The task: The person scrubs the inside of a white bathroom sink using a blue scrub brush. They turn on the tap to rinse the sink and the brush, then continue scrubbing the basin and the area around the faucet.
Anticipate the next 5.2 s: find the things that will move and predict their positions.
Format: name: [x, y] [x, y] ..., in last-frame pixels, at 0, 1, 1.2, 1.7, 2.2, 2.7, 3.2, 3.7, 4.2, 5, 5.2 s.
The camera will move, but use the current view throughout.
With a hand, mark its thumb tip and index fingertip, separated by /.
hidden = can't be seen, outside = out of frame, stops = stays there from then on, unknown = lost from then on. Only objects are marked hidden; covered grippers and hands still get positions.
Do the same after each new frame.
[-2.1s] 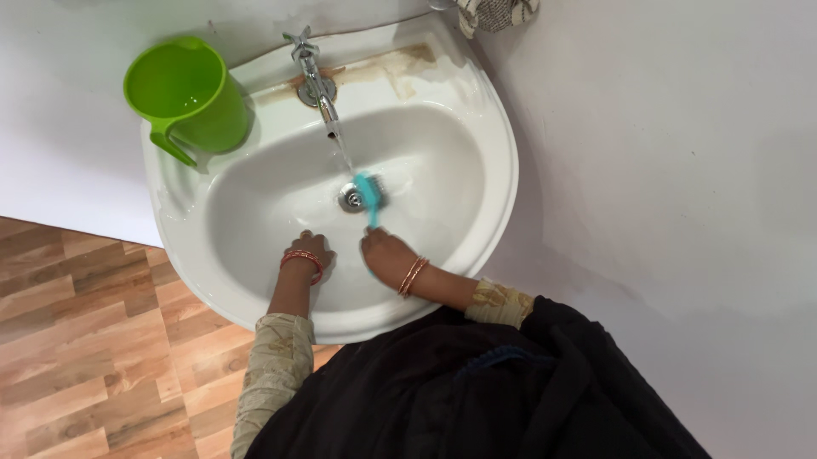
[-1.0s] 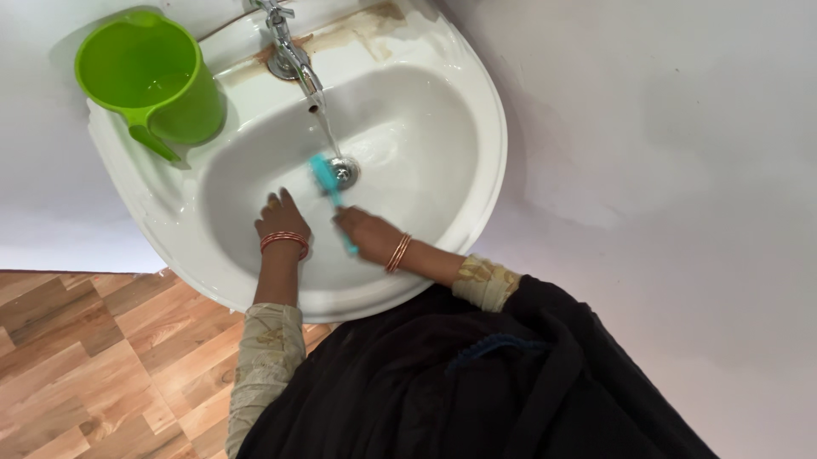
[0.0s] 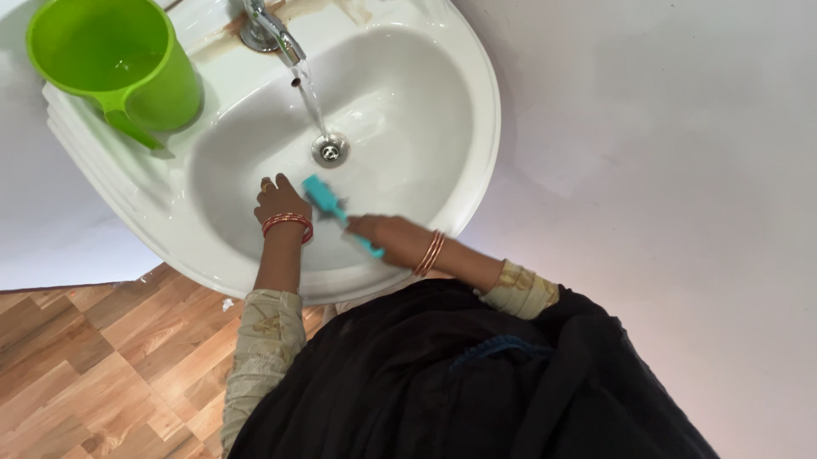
blue scrub brush: [342, 215] [365, 152] [342, 171] [356, 172] [313, 69] [366, 7] [383, 29] [341, 95] [371, 71] [366, 122] [363, 120]
left hand: [295, 199]/[277, 177] [317, 214]/[306, 203] [302, 199]/[291, 181] [300, 98]/[313, 116] [321, 182]/[310, 164] [327, 190]/[313, 171] [325, 189]/[312, 175] [327, 184]/[315, 170] stops
right hand: [381, 246]/[347, 230] [365, 196]/[356, 182] [365, 211]/[347, 196] [390, 200]/[359, 177] [371, 120]/[332, 86] [390, 65]/[364, 29] [408, 90]/[382, 54] [384, 139]/[357, 114] [399, 136]/[375, 104] [393, 136]/[379, 117] [392, 121]/[380, 113]

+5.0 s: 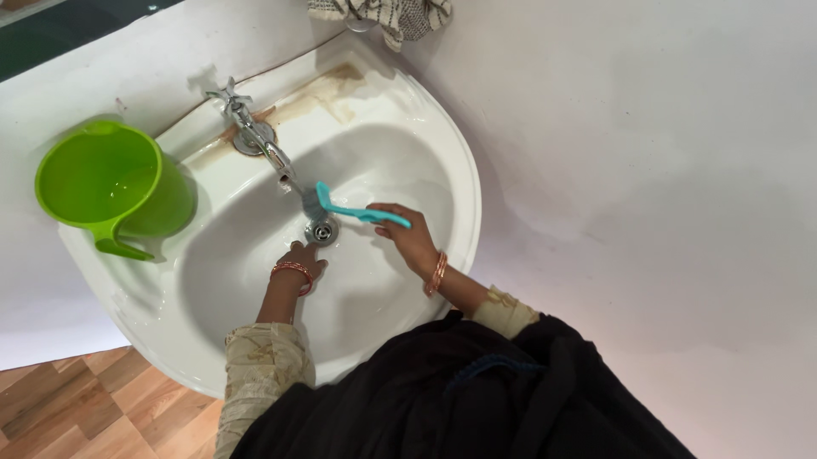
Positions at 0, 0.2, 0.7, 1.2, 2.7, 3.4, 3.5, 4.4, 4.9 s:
blue scrub brush: [357, 212] [355, 209] [376, 178] [387, 148] [373, 104] [388, 111] [372, 130] [494, 181] [516, 167]
left hand: [325, 262]/[314, 248] [324, 264]/[313, 251] [326, 246]/[308, 214] [329, 247]/[314, 215] [333, 261]/[321, 240] [334, 257]/[324, 237] [335, 256]/[324, 234] [337, 259]/[325, 237] [338, 255]/[329, 231]
right hand: [382, 222]/[369, 207] [382, 209]/[370, 201] [419, 189]/[406, 177] [408, 196]/[385, 167] [389, 144]/[370, 112] [411, 160]/[385, 126] [404, 181]/[375, 152] [521, 231]/[497, 205] [539, 200]/[524, 177]

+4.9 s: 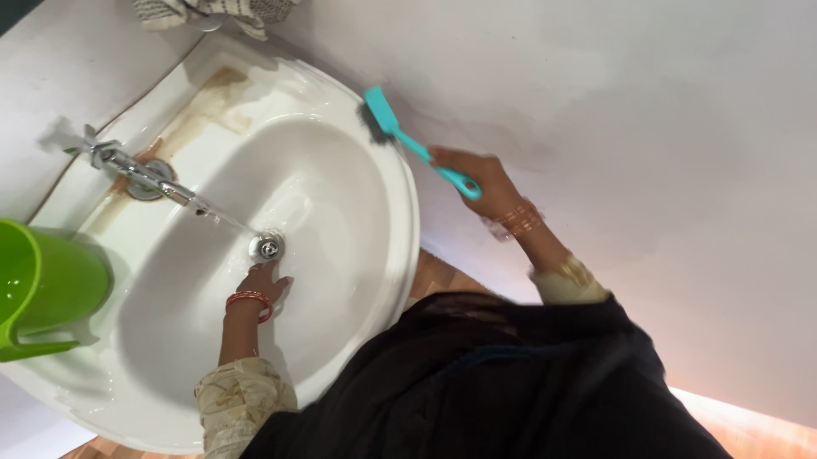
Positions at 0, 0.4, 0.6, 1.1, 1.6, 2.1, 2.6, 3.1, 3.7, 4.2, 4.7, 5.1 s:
blue scrub brush: [419, 148] [425, 147] [443, 217] [428, 257] [443, 269] [431, 268] [461, 264] [471, 325] [428, 376] [363, 412] [276, 407] [375, 249]
left hand: [288, 280]/[273, 258] [298, 267]/[285, 246] [309, 259]/[299, 238] [345, 276]/[342, 262] [391, 296]/[360, 282] [372, 330]/[347, 328] [327, 359]/[324, 358] [297, 375]/[271, 369] [260, 415]/[245, 390] outside/[191, 423] [235, 421]/[184, 422] [303, 359]/[278, 354]
right hand: [454, 174]/[429, 156] [461, 187]/[439, 159] [471, 254]/[457, 236] [469, 304]/[451, 284] [491, 306]/[476, 295] [481, 295]/[461, 294] [503, 286]/[490, 285] [525, 339]/[512, 343] [497, 372]/[475, 384] [432, 415]/[402, 426] [357, 404]/[312, 422] [407, 281]/[380, 265]

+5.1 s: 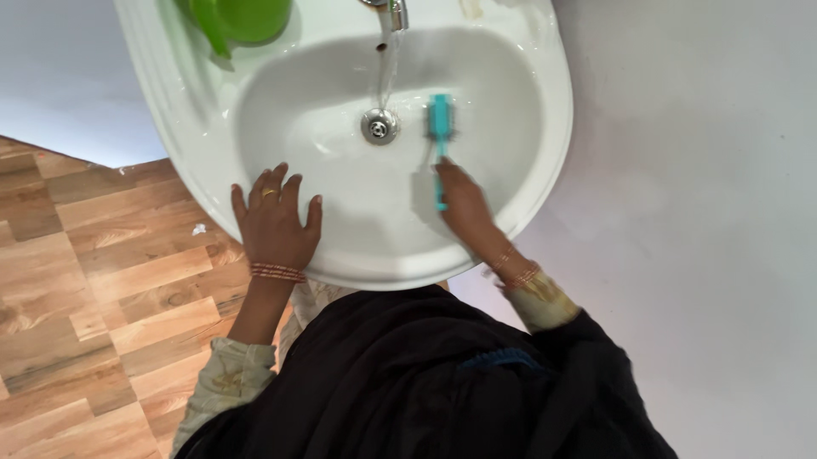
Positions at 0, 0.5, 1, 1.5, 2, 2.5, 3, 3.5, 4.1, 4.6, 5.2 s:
blue scrub brush: [442, 149] [399, 152] [444, 180] [431, 174] [387, 180] [405, 171] [452, 162] [501, 214] [404, 207] [391, 215] [419, 211]
left hand: [316, 199]/[296, 179] [321, 206]/[299, 181] [358, 199]/[328, 165] [357, 106]/[364, 107] [343, 101]/[340, 103] [361, 198]/[343, 178] [359, 217]/[340, 195] [359, 206]/[336, 188] [348, 210]/[326, 186] [332, 198]/[300, 181] [334, 200]/[304, 183]
right hand: [448, 199]/[436, 167] [410, 192]/[391, 169] [461, 227]/[440, 207] [454, 218]/[431, 186] [410, 218]/[388, 196] [420, 209]/[410, 193] [434, 215]/[431, 196] [498, 261]/[485, 244] [422, 250]/[403, 229] [404, 256]/[388, 236] [424, 253]/[416, 237]

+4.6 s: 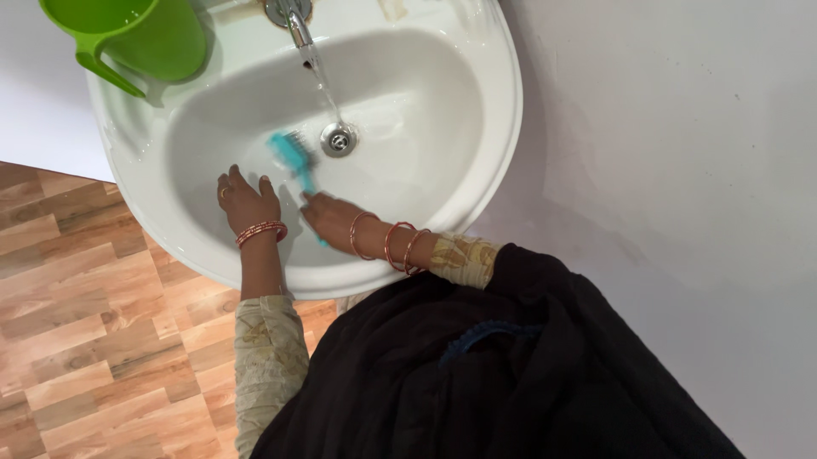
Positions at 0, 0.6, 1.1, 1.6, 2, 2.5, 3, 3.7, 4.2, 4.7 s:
blue scrub brush: [306, 185] [339, 178] [352, 155] [371, 141] [303, 182] [353, 140] [387, 183] [405, 137] [352, 197] [367, 127]
left hand: [264, 179]/[233, 168] [270, 182]/[243, 171] [278, 193]/[259, 180] [279, 193]/[258, 179] [241, 167]/[225, 160] [254, 170]/[237, 165] [264, 168]/[244, 160] [277, 166]/[259, 156] [264, 155]/[246, 147] [266, 155]/[248, 147]
right hand: [327, 224]/[308, 206] [352, 220]/[341, 205] [371, 209]/[353, 184] [364, 191]/[358, 169] [332, 226]/[306, 205] [350, 201]/[340, 177] [378, 240]/[373, 231] [416, 186]/[389, 156] [410, 214]/[360, 191] [401, 171]/[369, 140]

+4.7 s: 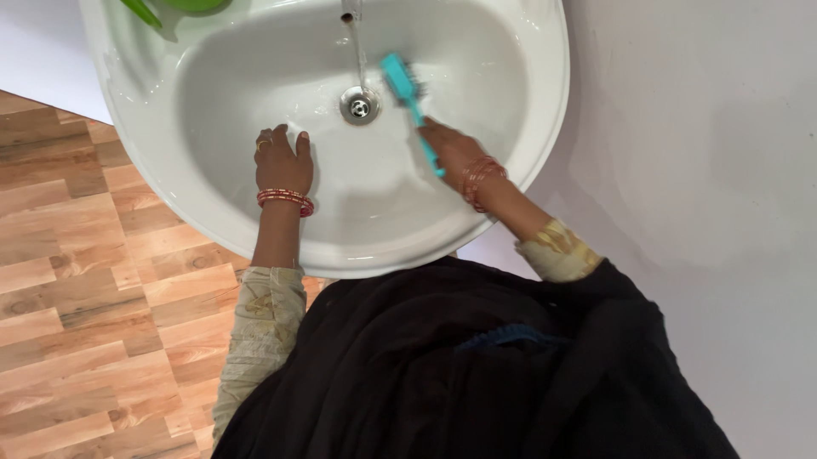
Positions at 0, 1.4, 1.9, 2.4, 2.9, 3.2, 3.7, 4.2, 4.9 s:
blue scrub brush: [417, 116] [339, 212] [357, 173] [415, 140] [375, 177] [376, 171] [411, 130] [397, 181] [455, 196]
left hand: [304, 136]/[282, 127] [275, 138]/[263, 126] [285, 136]/[273, 127] [304, 136]/[288, 127] [333, 169]/[320, 154] [336, 171]/[323, 156] [327, 159]/[304, 143] [328, 163]/[307, 151] [325, 153]/[310, 139]
right hand: [446, 163]/[418, 130] [381, 235]/[348, 218] [381, 206]/[359, 186] [423, 182]/[415, 163] [389, 212]/[378, 195] [398, 205]/[385, 180] [406, 180]/[403, 159] [414, 218]/[402, 196] [493, 214]/[463, 203]

